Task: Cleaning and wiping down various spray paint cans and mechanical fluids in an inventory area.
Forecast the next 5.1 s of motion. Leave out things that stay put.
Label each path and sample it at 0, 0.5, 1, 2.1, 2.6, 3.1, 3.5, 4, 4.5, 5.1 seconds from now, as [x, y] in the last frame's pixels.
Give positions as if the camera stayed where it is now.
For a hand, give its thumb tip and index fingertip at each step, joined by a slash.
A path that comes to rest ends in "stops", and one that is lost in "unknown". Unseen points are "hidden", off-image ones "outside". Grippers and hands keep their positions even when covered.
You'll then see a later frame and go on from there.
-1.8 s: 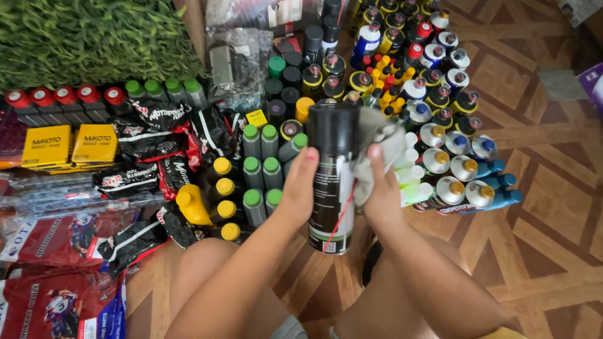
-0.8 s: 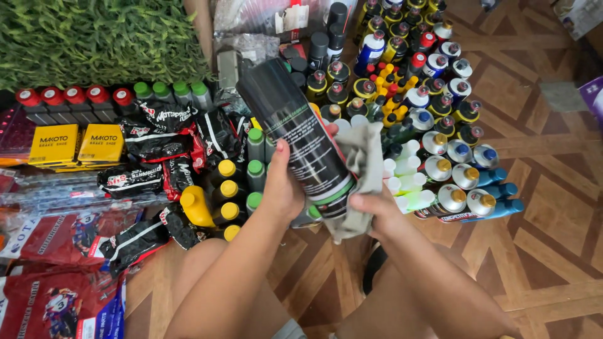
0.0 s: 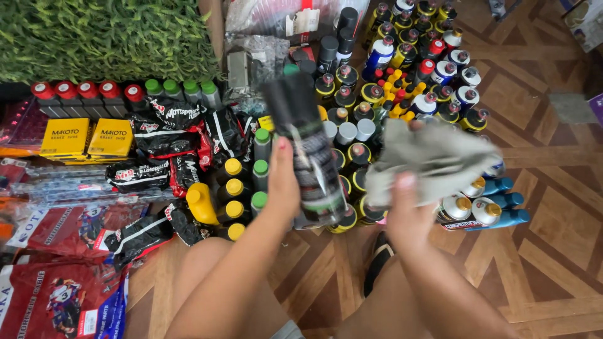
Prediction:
black-capped spray can with green and white label: [306, 151] [354, 201] [357, 181] [334, 144] [362, 178] [326, 125] [377, 137] [295, 134] [310, 128] [289, 121]
grey wiping cloth: [432, 162] [423, 140] [414, 141] [351, 170] [416, 135] [346, 177] [404, 163] [353, 189] [356, 199] [355, 192]
left hand: [294, 145]/[308, 135] [346, 181]/[357, 179] [367, 196]/[346, 166] [315, 158]/[334, 167] [358, 188]/[342, 176] [314, 160]/[320, 138] [370, 215]/[346, 151] [298, 166]/[314, 138] [327, 158]/[316, 134] [310, 155]/[300, 129]
right hand: [393, 179]/[396, 166] [395, 159]/[392, 152] [387, 157]/[400, 135] [337, 191]/[359, 163] [398, 142]/[399, 133] [334, 210]/[343, 161] [363, 176]/[373, 159] [329, 210]/[355, 156] [358, 177]/[349, 166] [349, 191]/[346, 176]

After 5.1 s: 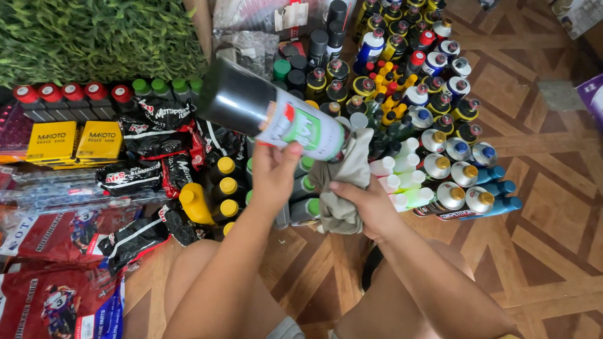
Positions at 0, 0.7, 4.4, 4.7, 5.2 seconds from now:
black-capped spray can with green and white label: [275, 115] [263, 113] hidden hidden hidden
grey wiping cloth: [344, 184] [336, 185] [411, 256] [410, 234] [404, 205]
black-capped spray can with green and white label: hidden hidden [288, 83] [298, 63] [336, 55]
left hand: [297, 148]/[287, 123] [281, 143]/[272, 122] [295, 88]/[278, 79] [299, 60]/[284, 47] [321, 18]/outside
right hand: [338, 183]/[335, 168] [327, 195]/[327, 175] [452, 292]/[444, 284] [412, 248]/[410, 246] [413, 193]/[391, 193]

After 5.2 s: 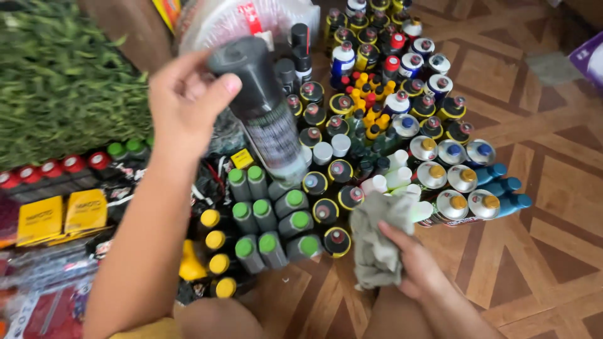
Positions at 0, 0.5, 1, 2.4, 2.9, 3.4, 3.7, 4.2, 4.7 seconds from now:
grey wiping cloth: [380, 237] [372, 235] [297, 257] [292, 265] [288, 270] [301, 250] [294, 258] [296, 245] [348, 198]
black-capped spray can with green and white label: [264, 113] [323, 196] [277, 203] [270, 221] [236, 214] [248, 210] [270, 224] [265, 222] [324, 256]
left hand: [234, 84]/[220, 55] [277, 233]/[265, 174] [285, 255]/[249, 197] [246, 239]/[248, 202] [206, 227]/[251, 201] [221, 218]/[239, 195] [245, 223]/[273, 207] [244, 224]/[260, 201] [304, 251]/[315, 231]
right hand: [385, 225]/[366, 225] [370, 249]/[356, 219] [296, 281]/[285, 238] [294, 268]/[288, 229] [297, 263]/[291, 222] [303, 244]/[305, 205] [289, 255]/[274, 230] [297, 242]/[298, 209] [357, 184]/[334, 159]

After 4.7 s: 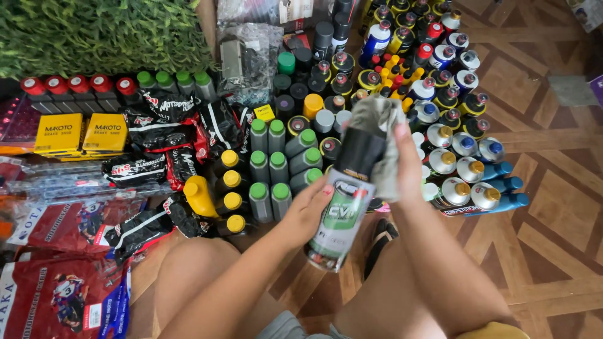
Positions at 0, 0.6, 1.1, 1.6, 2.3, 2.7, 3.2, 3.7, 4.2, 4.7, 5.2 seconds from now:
grey wiping cloth: [384, 141] [374, 168] [381, 172] [402, 151] [332, 172] [352, 164] [348, 164] [362, 184] [324, 191] [351, 169] [314, 194]
black-capped spray can with green and white label: [345, 198] [343, 169] [340, 189] [356, 183] [263, 136] [326, 184] [318, 181] [327, 182] [278, 138] [320, 202] [305, 194]
left hand: [329, 189]/[340, 176] [327, 186]/[324, 153] [344, 210]/[331, 163] [351, 199]/[341, 159] [242, 169]/[237, 119] [314, 183]/[303, 151] [314, 200]/[303, 144] [347, 196]/[309, 148] [239, 141]/[248, 120] [312, 175]/[304, 153] [303, 172]/[299, 156]
right hand: [399, 126]/[377, 106] [391, 150]/[364, 131] [369, 169]/[374, 150] [381, 165]/[369, 133] [310, 203]/[327, 154] [332, 180]/[362, 131] [337, 194]/[338, 146] [366, 159]/[340, 151] [307, 200]/[317, 158] [332, 179]/[356, 133] [313, 189]/[332, 150]

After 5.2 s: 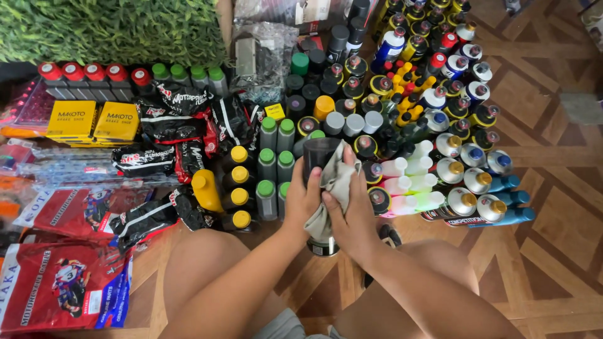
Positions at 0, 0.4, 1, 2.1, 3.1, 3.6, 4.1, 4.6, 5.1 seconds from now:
grey wiping cloth: [332, 193] [366, 174] [345, 188] [326, 194] [341, 203] [331, 196] [331, 234] [367, 166] [360, 166]
black-capped spray can with green and white label: [320, 193] [339, 189] [288, 144] [280, 158] [263, 148] [252, 155] [255, 161] [344, 198] [320, 191]
left hand: [321, 171]/[316, 154] [341, 174]/[327, 156] [232, 151]/[239, 116] [248, 144]/[245, 123] [195, 148]/[226, 119] [186, 154]/[231, 128] [187, 154]/[226, 124] [351, 203]/[343, 162] [296, 148]/[313, 146]
right hand: [331, 188]/[352, 151] [370, 162]/[351, 162] [335, 188]/[338, 161] [319, 194]/[315, 181] [356, 175]/[343, 170] [326, 201]/[340, 183] [321, 218]/[319, 199] [387, 182]/[398, 146] [355, 178]/[361, 156]

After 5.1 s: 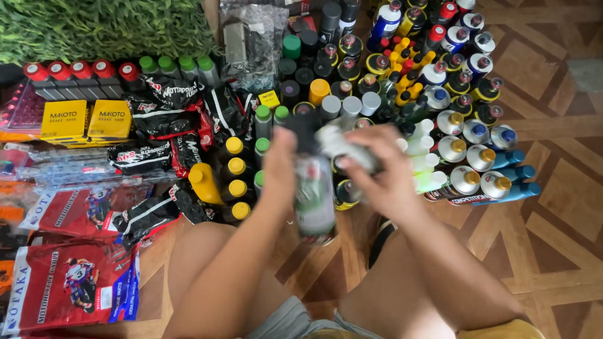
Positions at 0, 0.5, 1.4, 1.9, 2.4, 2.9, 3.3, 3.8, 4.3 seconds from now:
grey wiping cloth: [347, 151] [357, 155] [336, 163] [336, 172] [369, 173] [381, 149] [374, 147] [409, 158] [443, 194]
black-capped spray can with green and white label: [311, 179] [247, 138] [281, 148] [264, 146] [274, 150] [286, 153] [345, 217] [353, 209] [337, 52]
left hand: [283, 136]/[302, 134] [194, 126]/[233, 104] [240, 138]/[276, 122] [219, 135]/[255, 113] [231, 126]/[277, 113] [234, 118]/[281, 119] [343, 162]/[349, 151] [353, 183]/[354, 169] [350, 53]/outside
right hand: [343, 164]/[347, 140] [358, 158]/[363, 137] [328, 188]/[319, 174] [348, 194]/[342, 178] [369, 169]/[367, 152] [405, 127]/[387, 122] [363, 159]/[384, 114] [414, 151]/[410, 138] [483, 162]/[461, 155]

